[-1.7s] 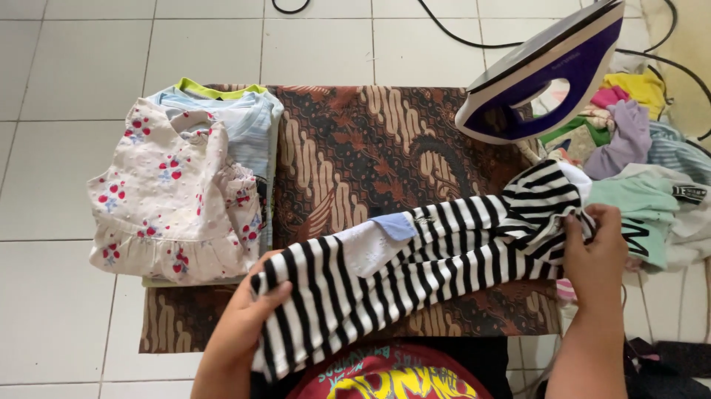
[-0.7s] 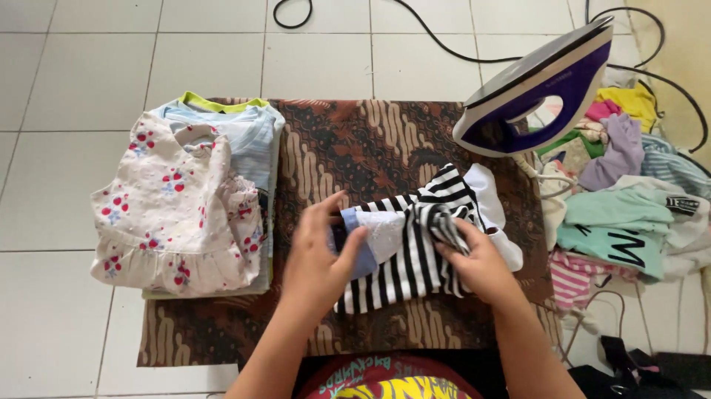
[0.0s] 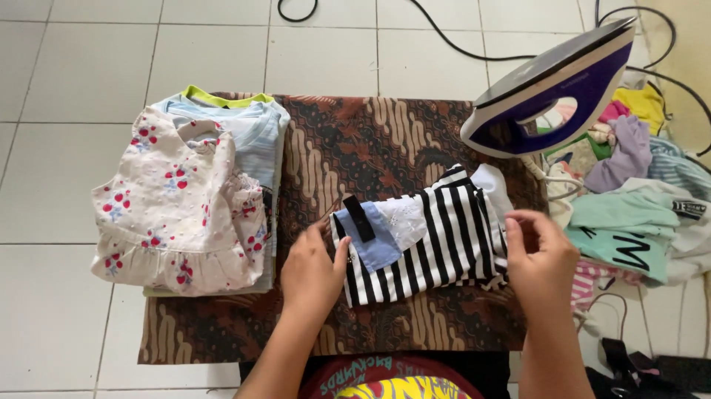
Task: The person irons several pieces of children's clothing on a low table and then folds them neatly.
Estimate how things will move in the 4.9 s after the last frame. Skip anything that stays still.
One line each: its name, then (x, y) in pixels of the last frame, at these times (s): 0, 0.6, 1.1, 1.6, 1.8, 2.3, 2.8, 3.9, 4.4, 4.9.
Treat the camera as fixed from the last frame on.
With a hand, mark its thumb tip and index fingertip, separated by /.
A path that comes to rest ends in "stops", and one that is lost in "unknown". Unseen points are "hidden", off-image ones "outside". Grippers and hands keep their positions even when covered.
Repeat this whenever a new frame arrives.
black-and-white striped top with white collar: (422, 238) (437, 223) (384, 207) (381, 223) (380, 230) (379, 231) (380, 234) stops
left hand: (348, 241)/(326, 230) (406, 239)/(388, 238) (435, 314)/(438, 307) (420, 344)/(428, 327) (345, 280)/(338, 273) (356, 299)/(345, 312) (359, 308)/(334, 293) (371, 173)/(354, 155) (343, 225)/(340, 191) (337, 192)/(329, 179)
right hand: (507, 226)/(506, 220) (476, 221)/(439, 231) (418, 178)/(394, 178) (435, 176)/(436, 166) (458, 182)/(456, 175) (425, 278)/(432, 267) (432, 262)/(440, 275) (399, 175)/(385, 149) (405, 192)/(380, 163) (421, 194)/(418, 186)

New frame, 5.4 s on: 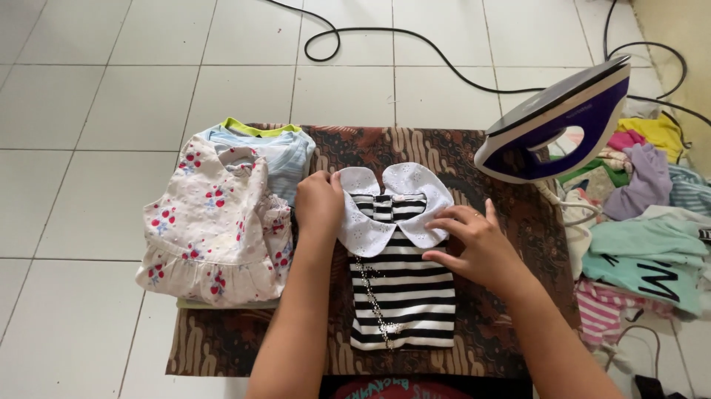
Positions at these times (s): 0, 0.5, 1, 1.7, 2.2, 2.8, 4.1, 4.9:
left hand: (339, 176)/(333, 185) (329, 180)/(325, 175) (383, 209)/(365, 189) (404, 252)/(399, 213) (391, 256)/(372, 213) (342, 294)/(336, 287) (364, 335)/(347, 336) (371, 277)/(363, 245)
right hand: (424, 254)/(428, 230) (447, 202)/(448, 199) (444, 174)/(440, 173) (454, 206)/(465, 185) (429, 249)/(426, 235) (469, 233)/(468, 221) (456, 317)/(459, 313) (426, 272)/(425, 242)

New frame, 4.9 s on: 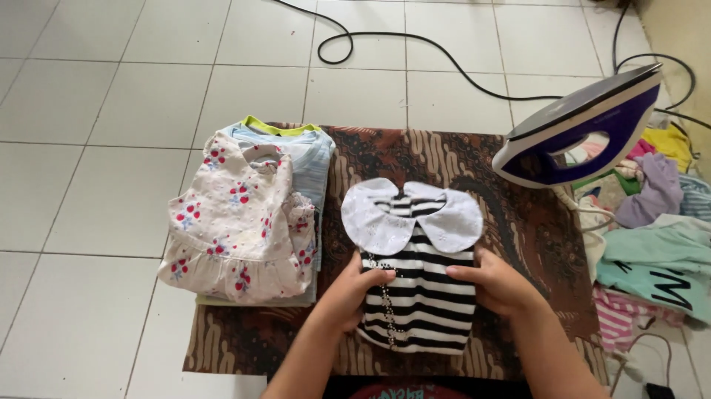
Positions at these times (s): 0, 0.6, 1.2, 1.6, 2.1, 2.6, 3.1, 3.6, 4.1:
black-and-white striped top with white collar: (414, 264) (239, 208) (241, 216) (251, 212) (248, 212) (240, 213) stops
left hand: (393, 271)/(382, 241) (201, 200)/(174, 189) (199, 212)/(156, 167) (303, 228)/(275, 180) (283, 186)/(254, 145) (251, 194)/(194, 173) (253, 207)/(205, 188) (412, 292)/(412, 272) (408, 278)/(405, 260)
right hand: (447, 269)/(443, 240) (277, 221)/(299, 176) (309, 182)/(314, 167) (303, 171)/(306, 158) (398, 272)/(392, 242) (434, 296)/(425, 283) (435, 292)/(426, 281) (435, 292)/(426, 280) (645, 233)/(648, 227)

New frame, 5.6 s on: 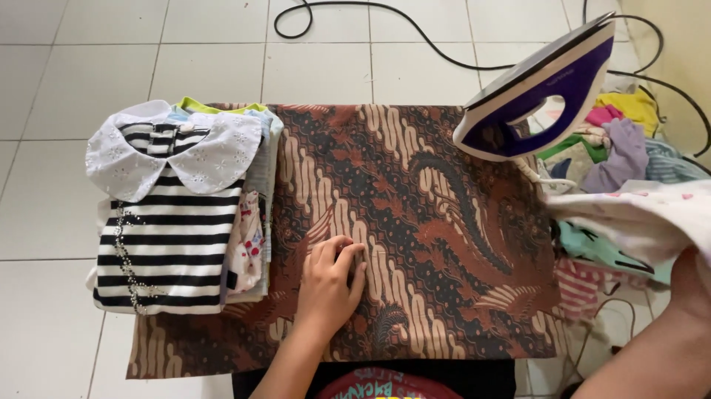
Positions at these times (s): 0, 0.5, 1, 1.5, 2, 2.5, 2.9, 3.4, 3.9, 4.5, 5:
white shirt with purple dots and pink trim: hidden (493, 271) (373, 249) (378, 253) (372, 253) (390, 263) (414, 268) (400, 283) (413, 274) (399, 261) (449, 265)
left hand: (363, 265)/(360, 250) (350, 263)/(394, 246) (369, 288)/(363, 266) (381, 313)/(366, 273) (372, 304)/(363, 284) (404, 329)/(405, 311) (355, 287)/(354, 270) (287, 288)/(278, 274) (294, 254)/(289, 272) (445, 339)/(463, 303) (359, 280)/(364, 257)

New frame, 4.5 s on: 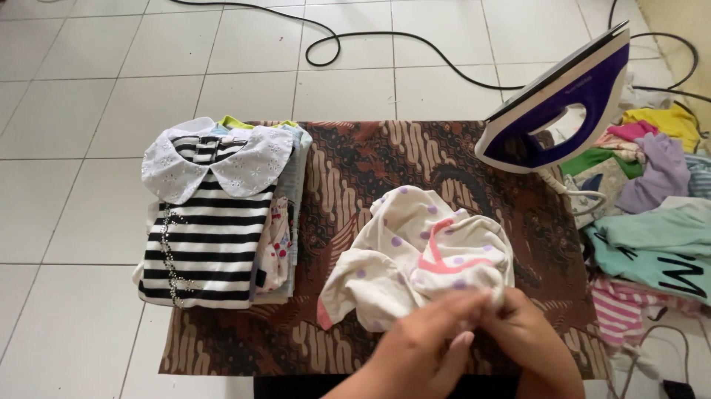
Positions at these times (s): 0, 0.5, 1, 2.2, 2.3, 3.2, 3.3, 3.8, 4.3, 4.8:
white shirt with purple dots and pink trim: (420, 260) (470, 265) (462, 272) (424, 278) (422, 279) (422, 297) (421, 298) (427, 305) (438, 304) (432, 311)
left hand: (466, 333)/(484, 295) (381, 280)/(385, 257) (364, 322)/(377, 293) (395, 326)/(378, 277) (388, 289)/(374, 258) (384, 283)/(374, 280) (388, 274)/(380, 262) (370, 285)/(367, 284) (382, 269)/(388, 259) (354, 252)/(351, 263)
right hand: (471, 311)/(462, 300) (599, 276)/(578, 239) (621, 282)/(630, 254) (528, 260)/(538, 241) (521, 256)/(530, 234) (527, 289)/(529, 267) (511, 277)/(515, 252) (523, 301)/(515, 292) (550, 281)/(530, 272) (541, 311)/(537, 321)

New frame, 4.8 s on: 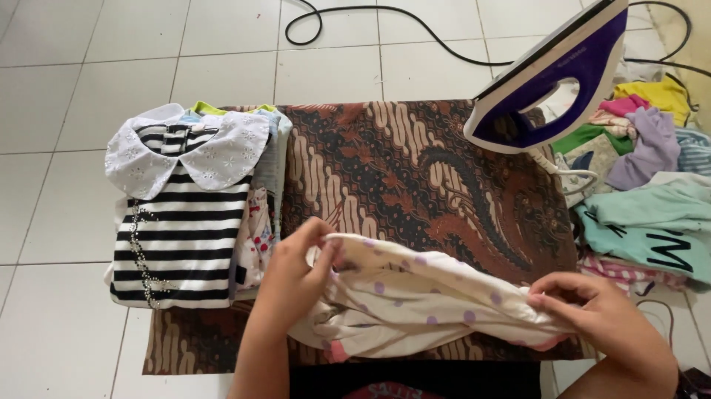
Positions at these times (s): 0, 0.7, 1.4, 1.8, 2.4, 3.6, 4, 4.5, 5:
white shirt with purple dots and pink trim: (422, 301) (436, 274) (426, 279) (427, 278) (427, 272) (430, 271) (421, 272) stops
purple and white iron: (551, 83) (551, 83) (551, 83) (551, 83) (551, 83) (551, 83) (547, 86) (461, 195) (444, 208)
left hand: (339, 244)/(337, 256) (343, 178)/(329, 145) (353, 215)/(364, 179) (355, 215)/(364, 189) (340, 202)/(337, 160) (348, 226)/(331, 196) (350, 244)/(339, 210) (346, 244)/(333, 214) (351, 246)/(336, 215)
right hand: (533, 296)/(529, 306) (545, 212)/(554, 196) (471, 284)/(474, 282) (510, 236)/(526, 221) (507, 211)/(524, 189) (590, 130)/(631, 111) (598, 98)/(586, 98) (450, 172)/(472, 153) (416, 187)/(452, 191)

